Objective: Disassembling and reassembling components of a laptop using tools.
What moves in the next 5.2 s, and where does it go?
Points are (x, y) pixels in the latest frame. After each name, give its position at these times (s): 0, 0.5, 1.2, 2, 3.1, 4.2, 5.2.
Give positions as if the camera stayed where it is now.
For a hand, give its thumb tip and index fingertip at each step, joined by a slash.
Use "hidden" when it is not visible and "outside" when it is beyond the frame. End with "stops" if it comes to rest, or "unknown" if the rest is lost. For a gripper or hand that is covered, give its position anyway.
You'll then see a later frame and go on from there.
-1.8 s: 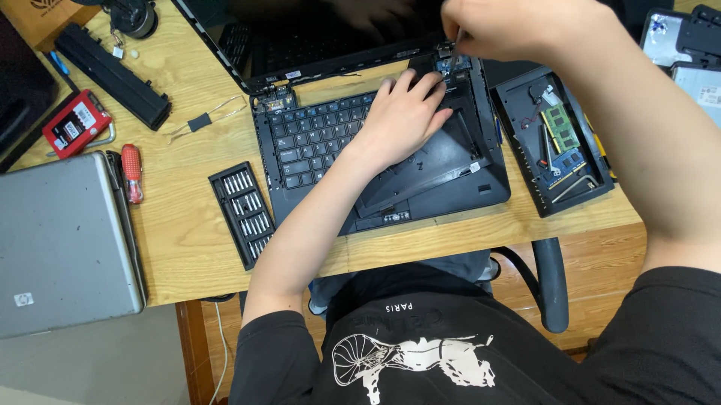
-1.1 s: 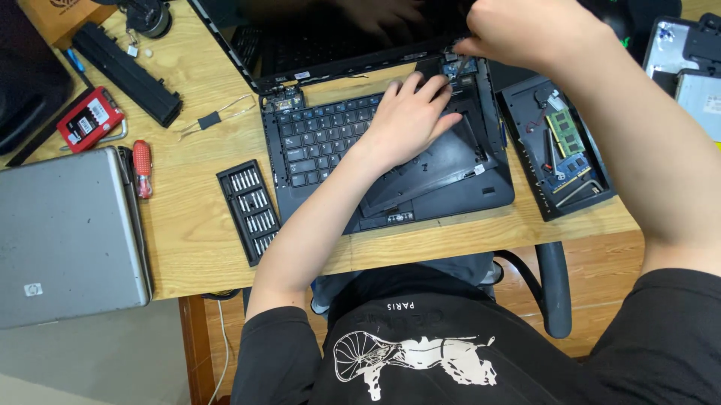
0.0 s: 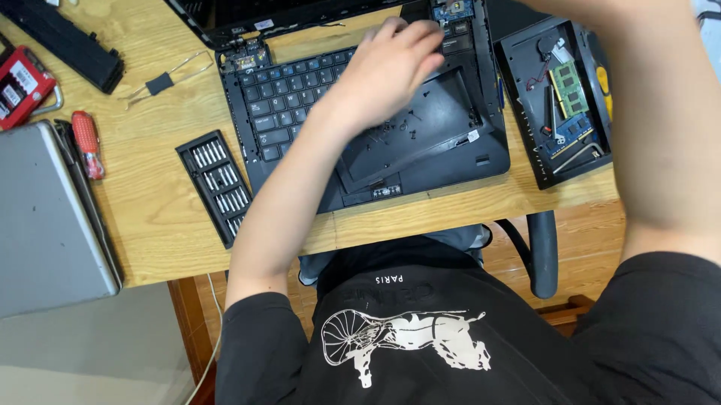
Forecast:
silver precision screwdriver: hidden (551, 143) (513, 167) (508, 170) (496, 172) (473, 153) (450, 154)
left hand: (436, 61)/(438, 34) (365, 78)/(368, 62) (352, 130)/(352, 122) (366, 129)/(365, 125) (381, 113)/(375, 112) (387, 126)/(392, 125) (396, 136)/(397, 136)

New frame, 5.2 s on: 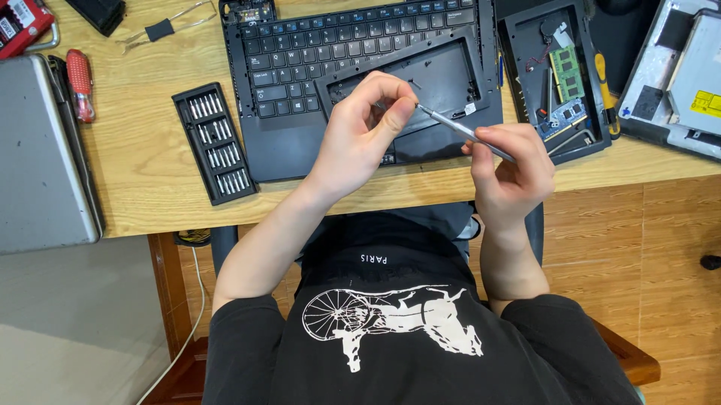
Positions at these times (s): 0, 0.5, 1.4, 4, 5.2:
silver precision screwdriver: (464, 132) (466, 136) (477, 140) hidden hidden
tiny screw: (416, 105) (417, 109) (432, 130) hidden hidden
left hand: (412, 107)/(411, 108) (414, 110)/(409, 107) (428, 143)/(424, 125) (304, 78)/(269, 40) (297, 76)/(264, 41)
right hand: (477, 138)/(485, 129) (480, 142)/(486, 131) (493, 142)/(491, 133) unknown

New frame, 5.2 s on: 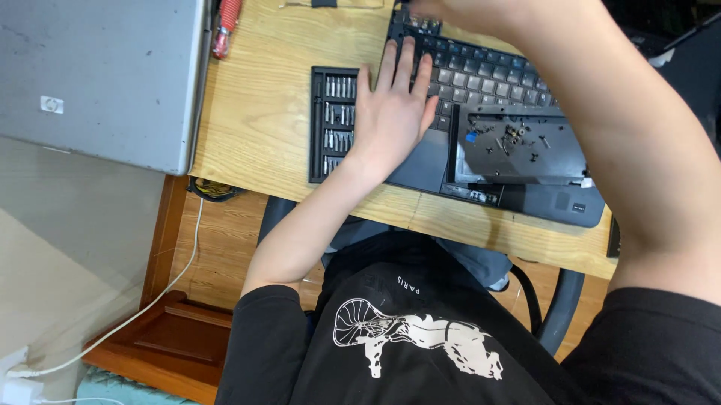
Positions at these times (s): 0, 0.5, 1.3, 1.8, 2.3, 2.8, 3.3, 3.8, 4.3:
silver precision screwdriver: hidden hidden hidden hidden hidden hidden hidden (549, 108) (530, 155)
left hand: (432, 99)/(423, 57) (434, 99)/(425, 57) (434, 107)/(431, 65) (434, 107)/(431, 65) (434, 105)/(430, 63) (432, 104)/(429, 62) (432, 102)/(430, 61) (476, 140)/(480, 115) (541, 184)/(547, 176)

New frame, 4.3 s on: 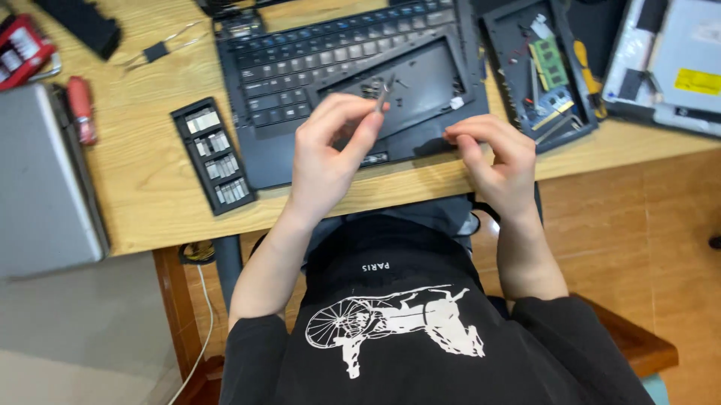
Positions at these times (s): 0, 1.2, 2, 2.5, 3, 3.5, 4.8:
silver precision screwdriver: (382, 96) (178, 145) (190, 160) stops
black tray of screws: (394, 90) (394, 90) (383, 84) (394, 93) (137, 187) (109, 217) (148, 164)
left hand: (381, 121)/(385, 110) (198, 152)/(190, 148) (385, 132)/(366, 72) (385, 146)/(374, 71) (196, 210)/(114, 186) (189, 190)/(128, 181) (363, 144)/(359, 112)
right hand: (450, 145)/(444, 136) (427, 156)/(421, 156) (464, 116)/(459, 112) (478, 121)/(472, 116) (460, 133)/(454, 130) (455, 136)/(449, 134) outside/(686, 213)

